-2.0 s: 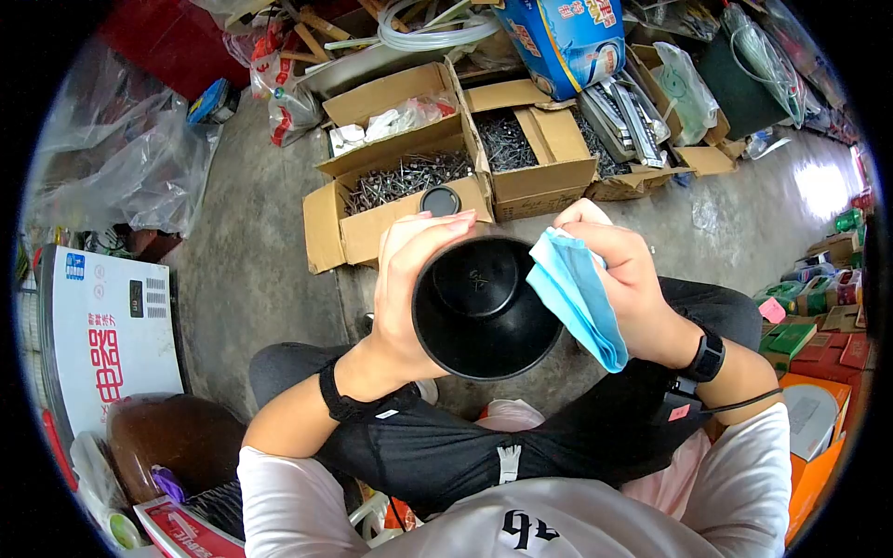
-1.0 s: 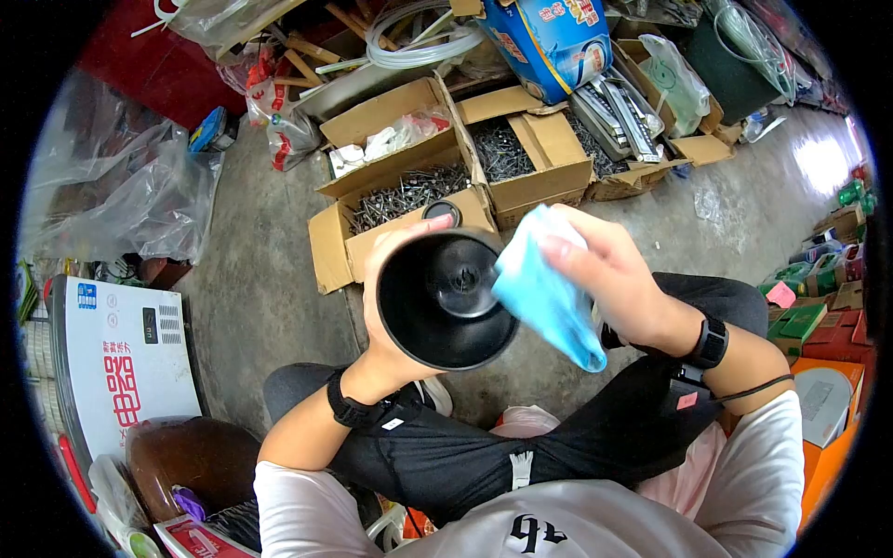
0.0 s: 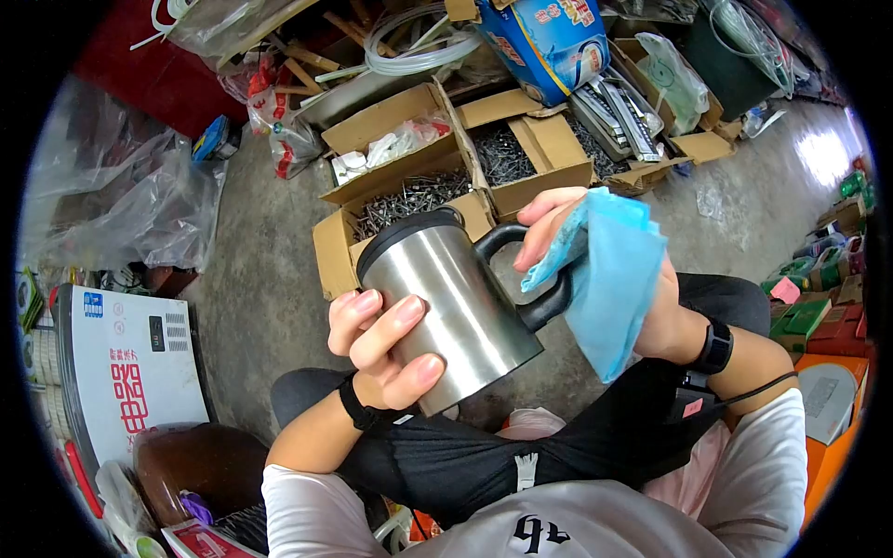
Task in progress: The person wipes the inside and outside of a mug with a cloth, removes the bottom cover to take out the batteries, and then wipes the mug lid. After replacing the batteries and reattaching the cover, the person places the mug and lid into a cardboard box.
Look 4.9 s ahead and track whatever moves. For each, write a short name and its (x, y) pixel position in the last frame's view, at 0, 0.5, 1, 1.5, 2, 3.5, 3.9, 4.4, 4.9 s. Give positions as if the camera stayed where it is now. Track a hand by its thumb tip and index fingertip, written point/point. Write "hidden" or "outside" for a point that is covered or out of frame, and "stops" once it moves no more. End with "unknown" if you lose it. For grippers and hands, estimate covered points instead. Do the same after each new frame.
stainless steel mug with black handle: (446, 312) (446, 303) (465, 296) (461, 294) (474, 307) (471, 312) (483, 328) (471, 312) (466, 312)
light blue cloth: (607, 276) (532, 300) (541, 317) (527, 309) (532, 310) (549, 348) (568, 347) (559, 330) (542, 311)
black round bottom cover: (405, 234) (434, 284) (461, 329) (485, 368) (490, 380) hidden hidden (432, 240) (434, 237)
left hand: (460, 341)/(439, 359) (483, 301)/(409, 250) (503, 364)/(461, 248) (499, 349)/(480, 250) (506, 346)/(500, 260) (491, 372)/(469, 253) (494, 340)/(468, 273) (478, 330)/(488, 326) (472, 312)/(441, 269)
right hand: (610, 228)/(533, 225) (527, 311)/(510, 249) (542, 311)/(543, 277) (524, 302)/(536, 287) (531, 311)/(543, 293) (550, 332)/(545, 320) (558, 328)/(559, 319) (554, 318)/(558, 312) (548, 301)/(536, 282)

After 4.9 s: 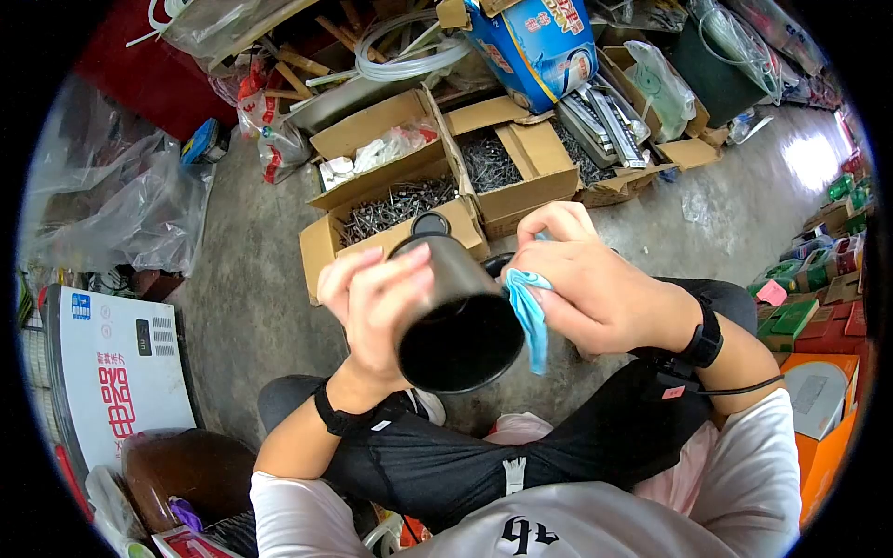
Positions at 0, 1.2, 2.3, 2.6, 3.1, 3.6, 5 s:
stainless steel mug with black handle: (453, 315) (449, 301) (458, 308) (455, 306) (454, 297) (453, 292) (442, 288)
light blue cloth: (529, 314) (511, 300) (514, 322) (518, 315) (525, 299) (523, 295) (531, 277)
black round bottom cover: (421, 241) (470, 372) (461, 374) (463, 377) (478, 368) (475, 362) hidden
left hand: (459, 315)/(429, 272) (494, 337)/(462, 259) (487, 345)/(460, 265) (489, 344)/(467, 263) (497, 343)/(468, 253) (491, 338)/(455, 247) (483, 343)/(434, 244)
right hand: (535, 304)/(523, 285) (516, 297)/(518, 266) (534, 321)/(531, 285) (533, 314)/(524, 278) (543, 302)/(528, 261) (541, 304)/(527, 261) (525, 225)/(513, 256)

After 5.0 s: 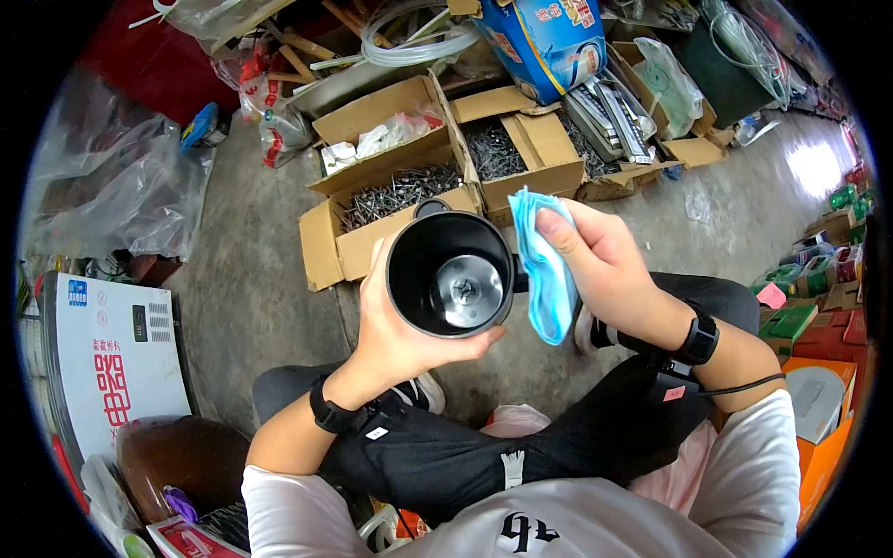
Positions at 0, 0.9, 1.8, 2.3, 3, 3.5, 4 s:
stainless steel mug with black handle: (451, 275) (442, 265) (492, 308) (506, 311) (440, 255) (433, 256) (441, 255)
light blue cloth: (543, 266) (524, 277) (607, 261) (618, 249) (564, 195) (513, 258) (516, 258)
left hand: (491, 332)/(444, 229) (486, 314)/(453, 212) (511, 316)/(455, 234) (490, 300)/(465, 250) (493, 295)/(435, 221) (495, 288)/(435, 224) (496, 296)/(427, 223)
right hand: (540, 213)/(524, 244) (504, 259)/(527, 228) (587, 198)/(560, 220) (599, 172)/(576, 220) (593, 156)/(543, 169) (507, 223)/(502, 205) (514, 231)/(490, 248)

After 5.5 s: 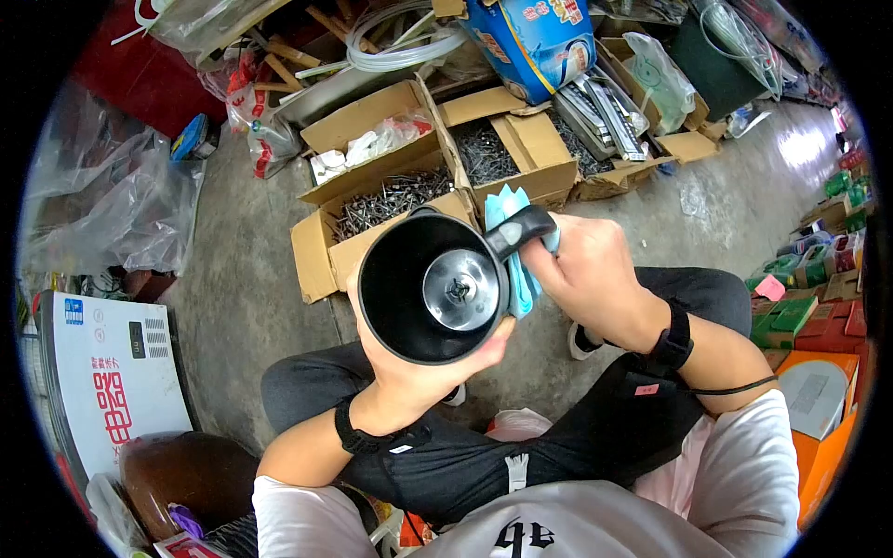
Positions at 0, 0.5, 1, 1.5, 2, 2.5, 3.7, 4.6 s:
stainless steel mug with black handle: (434, 289) (448, 264) (455, 277) (427, 276) (423, 274) (447, 291) (457, 305) (303, 233)
light blue cloth: (516, 251) (515, 252) (501, 295) (516, 261) (516, 297) (533, 315) (571, 318) (591, 189)
black round bottom cover: hidden hidden hidden (453, 347) (462, 346) (483, 366) hidden (359, 279)
left hand: (498, 336)/(404, 250) (495, 305)/(418, 230) (471, 313)/(417, 243) (473, 302)/(435, 231) (471, 310)/(438, 229) (489, 319)/(460, 245) (500, 372)/(451, 265) (344, 228)/(287, 197)
right hand: (516, 242)/(537, 247) (521, 248)/(540, 232) (521, 283)/(513, 264) (500, 258)/(501, 209) (492, 264)/(504, 254) (496, 270)/(495, 265) (513, 316)/(541, 281) (568, 127)/(588, 152)

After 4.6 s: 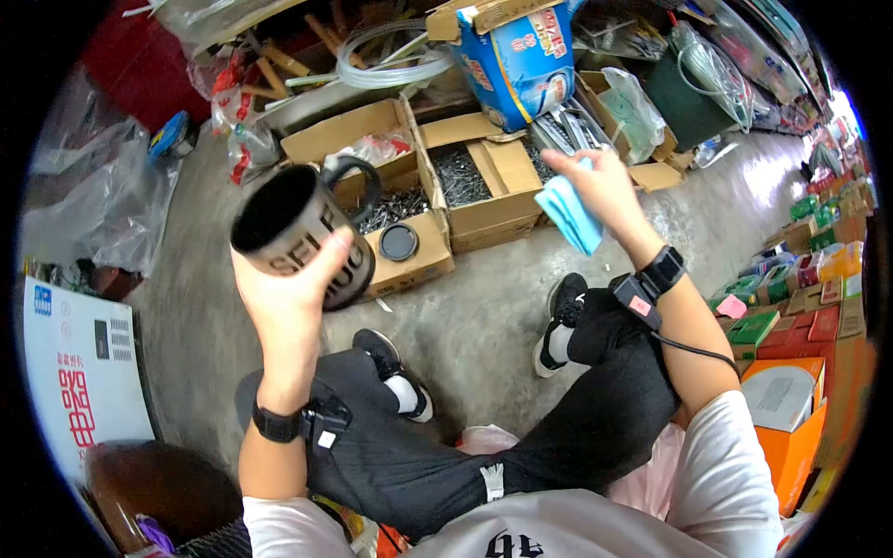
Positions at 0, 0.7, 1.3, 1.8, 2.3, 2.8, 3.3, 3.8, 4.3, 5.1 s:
stainless steel mug with black handle: (303, 237) (330, 241) (296, 234) (304, 234) (361, 217) (433, 274) (444, 287) (478, 348) (492, 374) (459, 324)
light blue cloth: (569, 213) (474, 262) (424, 288) (412, 279) (391, 264) (347, 231) stops
black round bottom cover: (354, 286) (348, 265) (344, 249) (353, 249) (426, 228) (471, 265) (509, 218) (484, 234) (466, 263) (370, 233)
black and gold battery: hidden hidden hidden hidden hidden hidden (475, 271) (515, 351) (526, 377) (494, 313)
left hand: (345, 236)/(287, 201) (377, 263)/(291, 229) (279, 210)/(296, 211) (288, 209)/(304, 210) (340, 224)/(340, 199) (467, 324)/(405, 225) (471, 332)/(422, 233) (491, 405)/(484, 287) (495, 408)/(496, 311) (471, 346)/(432, 260)
right hand: (549, 157)/(565, 180) (377, 251)/(391, 238) (425, 252)/(404, 267) (376, 244)/(368, 265) (391, 244)/(404, 199) (440, 306)/(485, 241) (505, 280)/(484, 164) (484, 208)/(474, 245) (483, 204)/(470, 236) (526, 331)/(476, 253)

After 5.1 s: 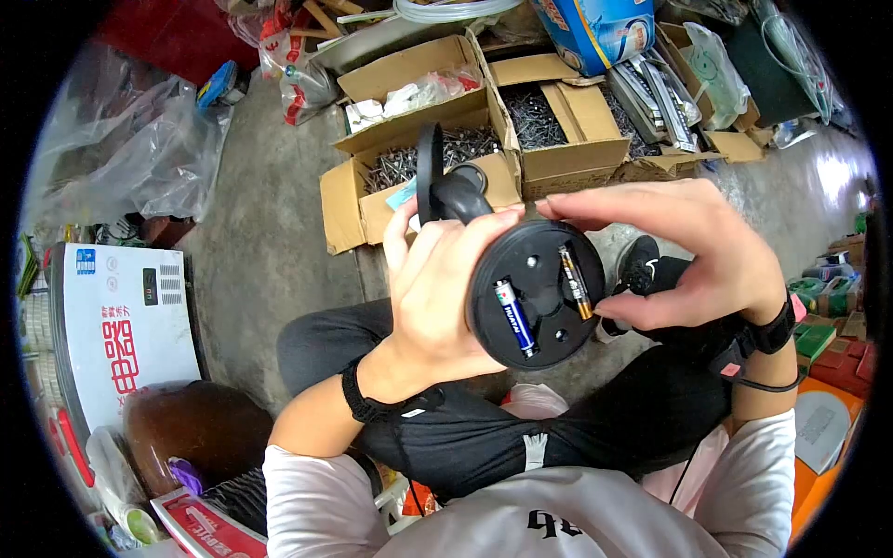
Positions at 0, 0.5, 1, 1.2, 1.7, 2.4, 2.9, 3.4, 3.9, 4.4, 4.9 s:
stainless steel mug with black handle: (532, 290) (550, 307) (541, 297) (522, 279) (524, 281) (519, 280) (516, 276) (520, 290) stops
black round bottom cover: (430, 172) (473, 193) (457, 189) (429, 183) (426, 182) (419, 187) stops
black and gold battery: (575, 282) (590, 299) (586, 289) (561, 264) (573, 265) (603, 220) hidden hidden hidden hidden hidden
left hand: (541, 315)/(507, 210) (547, 343)/(535, 235) (544, 339)/(524, 228) (540, 333)/(499, 210) (536, 316)/(498, 209) (538, 329)/(483, 208) (536, 328)/(480, 202) (530, 318)/(484, 215) (536, 317)/(491, 214) stops
right hand: (610, 310)/(564, 208) (626, 314)/(580, 242) (620, 315)/(568, 228) (599, 317)/(558, 199) (605, 290)/(584, 244) (592, 243)/(628, 188) (620, 261)/(590, 218) (601, 272)/(564, 243) (614, 265)/(571, 245) (615, 265)/(565, 243) (595, 280)/(561, 247)

